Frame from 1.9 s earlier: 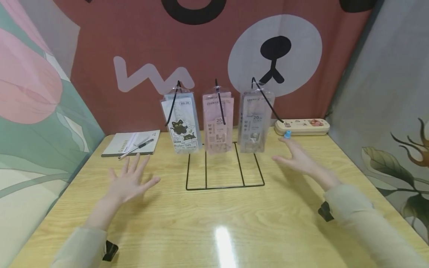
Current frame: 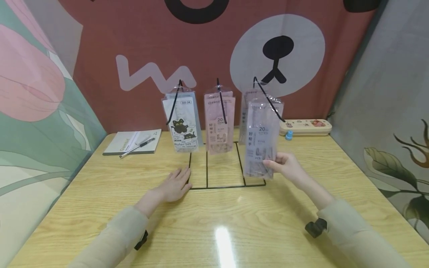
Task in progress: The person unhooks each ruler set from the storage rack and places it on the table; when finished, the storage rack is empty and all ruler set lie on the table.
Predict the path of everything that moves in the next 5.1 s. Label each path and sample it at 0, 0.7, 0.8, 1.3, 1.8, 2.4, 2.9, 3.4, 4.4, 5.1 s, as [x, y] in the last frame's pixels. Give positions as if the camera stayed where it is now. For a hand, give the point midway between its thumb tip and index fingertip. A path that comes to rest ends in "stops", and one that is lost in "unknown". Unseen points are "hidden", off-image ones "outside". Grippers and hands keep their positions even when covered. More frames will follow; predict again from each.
grey ruler set packet: [262, 138] [297, 176] [309, 170] [291, 165] [279, 170] stops
grey ruler set packet: [244, 117] [244, 117] [244, 117] [244, 117] [244, 117] [244, 117] [244, 117] [251, 118] [285, 172] [325, 154]
right hand: [265, 160] [301, 200] [310, 197] [303, 178] [300, 180] [271, 142] [257, 131] [256, 139] [291, 198] [338, 177]

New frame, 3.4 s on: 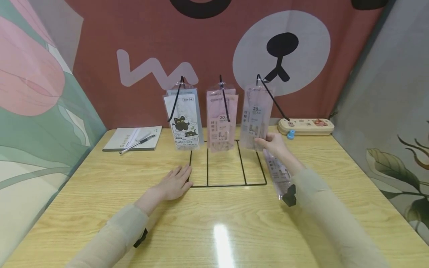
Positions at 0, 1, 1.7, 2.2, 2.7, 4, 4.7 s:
grey ruler set packet: [256, 117] [290, 174] [329, 155] [315, 167] [311, 170] stops
right hand: [258, 138] [293, 199] [340, 178] [331, 180] [325, 166] [236, 140] [229, 146]

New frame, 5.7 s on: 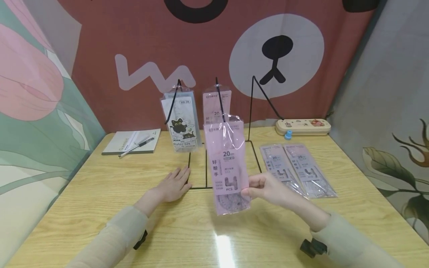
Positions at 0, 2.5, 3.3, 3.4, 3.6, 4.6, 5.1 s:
pink ruler set packet: [227, 167] [330, 167] stops
right hand: [242, 192] [348, 155] [275, 155] [265, 159] [256, 164] [251, 174] unknown

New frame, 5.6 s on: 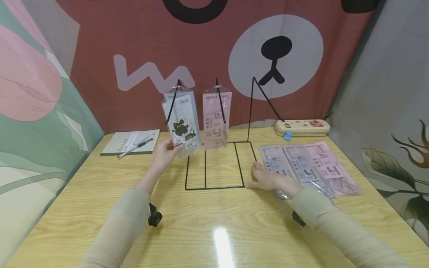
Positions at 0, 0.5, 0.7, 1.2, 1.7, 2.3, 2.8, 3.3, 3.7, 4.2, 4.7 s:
white cat-print ruler set packet: [181, 126] [178, 138] [176, 149] [139, 150] [157, 165] [165, 175] [171, 177] stops
blue ruler set packet: [195, 118] [195, 118] [195, 118] [195, 118] [195, 118] [195, 118] [195, 118] [195, 118] [183, 119] [182, 123] [175, 145]
left hand: [182, 144] [181, 156] [178, 166] [152, 170] [153, 176] [157, 181] [162, 147] [176, 133] [184, 133] [185, 142] [179, 163]

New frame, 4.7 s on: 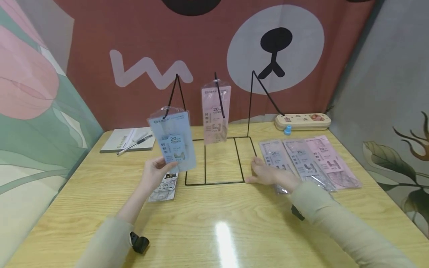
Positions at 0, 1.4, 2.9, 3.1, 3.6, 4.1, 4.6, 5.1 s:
blue ruler set packet: [174, 141] [138, 175] [142, 175] stops
pink ruler set packet: [216, 114] [216, 114] [216, 114] [216, 114] [216, 114] [217, 123] [220, 146] [166, 164]
left hand: [178, 160] [131, 186] [197, 134] [205, 132] [217, 130] [218, 143] [217, 166] [167, 183]

